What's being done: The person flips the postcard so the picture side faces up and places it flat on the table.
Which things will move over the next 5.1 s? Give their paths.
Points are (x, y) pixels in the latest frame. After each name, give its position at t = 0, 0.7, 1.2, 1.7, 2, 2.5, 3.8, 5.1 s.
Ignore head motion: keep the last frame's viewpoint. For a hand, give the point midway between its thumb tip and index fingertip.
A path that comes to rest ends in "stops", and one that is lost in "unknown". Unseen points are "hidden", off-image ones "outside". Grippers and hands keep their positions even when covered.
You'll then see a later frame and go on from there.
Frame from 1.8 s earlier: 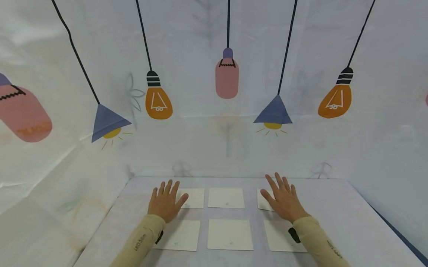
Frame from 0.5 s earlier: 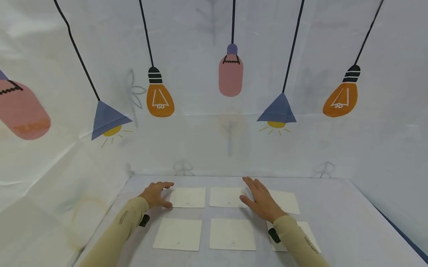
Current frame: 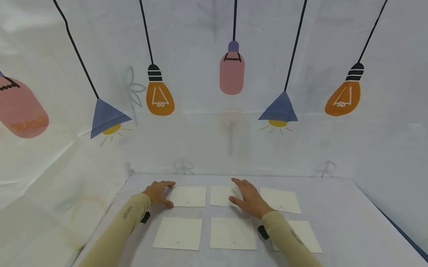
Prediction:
right hand: (232, 191) (214, 191) (208, 194) (205, 193) (204, 194) (203, 194) (204, 190) (201, 194)

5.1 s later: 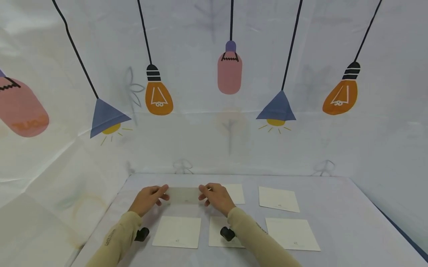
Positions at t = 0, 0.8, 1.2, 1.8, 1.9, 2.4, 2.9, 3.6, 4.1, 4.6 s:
left hand: (166, 193) (165, 194) (168, 197) (168, 199) (168, 200) (168, 202) (169, 201) (193, 189) (210, 191) (213, 194)
right hand: (200, 193) (197, 195) (197, 199) (197, 200) (197, 202) (198, 206) (199, 204) (225, 188) (238, 192) (243, 190)

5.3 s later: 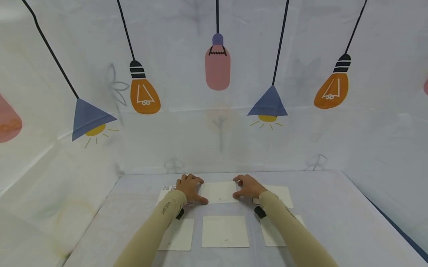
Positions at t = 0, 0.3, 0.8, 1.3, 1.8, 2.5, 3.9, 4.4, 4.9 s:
white postcard with blue circles: (219, 192) (219, 192) (221, 191) (222, 194) (223, 198) (225, 200) stops
left hand: (206, 194) (206, 191) (201, 182) (205, 190) (205, 190) (207, 194) (210, 201) stops
right hand: (235, 191) (235, 190) (237, 187) (238, 187) (238, 191) (239, 193) (239, 201) stops

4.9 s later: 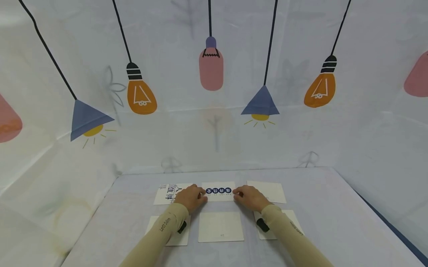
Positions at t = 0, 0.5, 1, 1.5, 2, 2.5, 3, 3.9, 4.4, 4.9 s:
white postcard with blue circles: (219, 191) (227, 190) stops
left hand: (206, 199) (209, 192) (222, 188) (241, 186) (251, 188) (253, 190) (254, 191) (253, 182) (254, 183) (255, 185)
right hand: (235, 198) (237, 193) (260, 187) (283, 191) (289, 192) (286, 190) (285, 192) (287, 188) (290, 184) (290, 187)

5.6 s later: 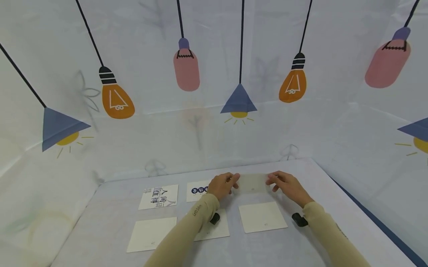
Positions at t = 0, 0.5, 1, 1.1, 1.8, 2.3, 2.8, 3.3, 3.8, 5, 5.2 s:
left hand: (240, 180) (242, 184) (243, 191) (244, 192) (244, 197) (243, 197) (241, 192) (235, 190) (218, 193) (163, 212) (154, 217)
right hand: (271, 179) (270, 182) (270, 186) (270, 188) (269, 192) (270, 193) (266, 186) (264, 182) (252, 182) (213, 195) (208, 198)

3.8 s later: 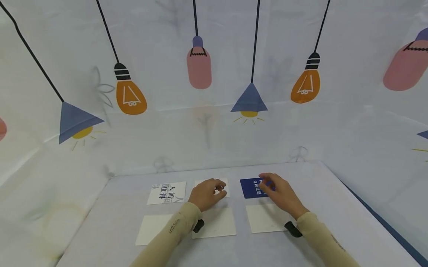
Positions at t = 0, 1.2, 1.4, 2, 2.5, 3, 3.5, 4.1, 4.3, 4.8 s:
left hand: (226, 192) (172, 208) (162, 213) (147, 226) (145, 229) (146, 229) (145, 230) (140, 223) (139, 222) (136, 226)
right hand: (261, 182) (222, 193) (216, 196) (199, 207) (183, 218) (178, 222) (179, 225) (178, 226) (177, 225) (174, 220)

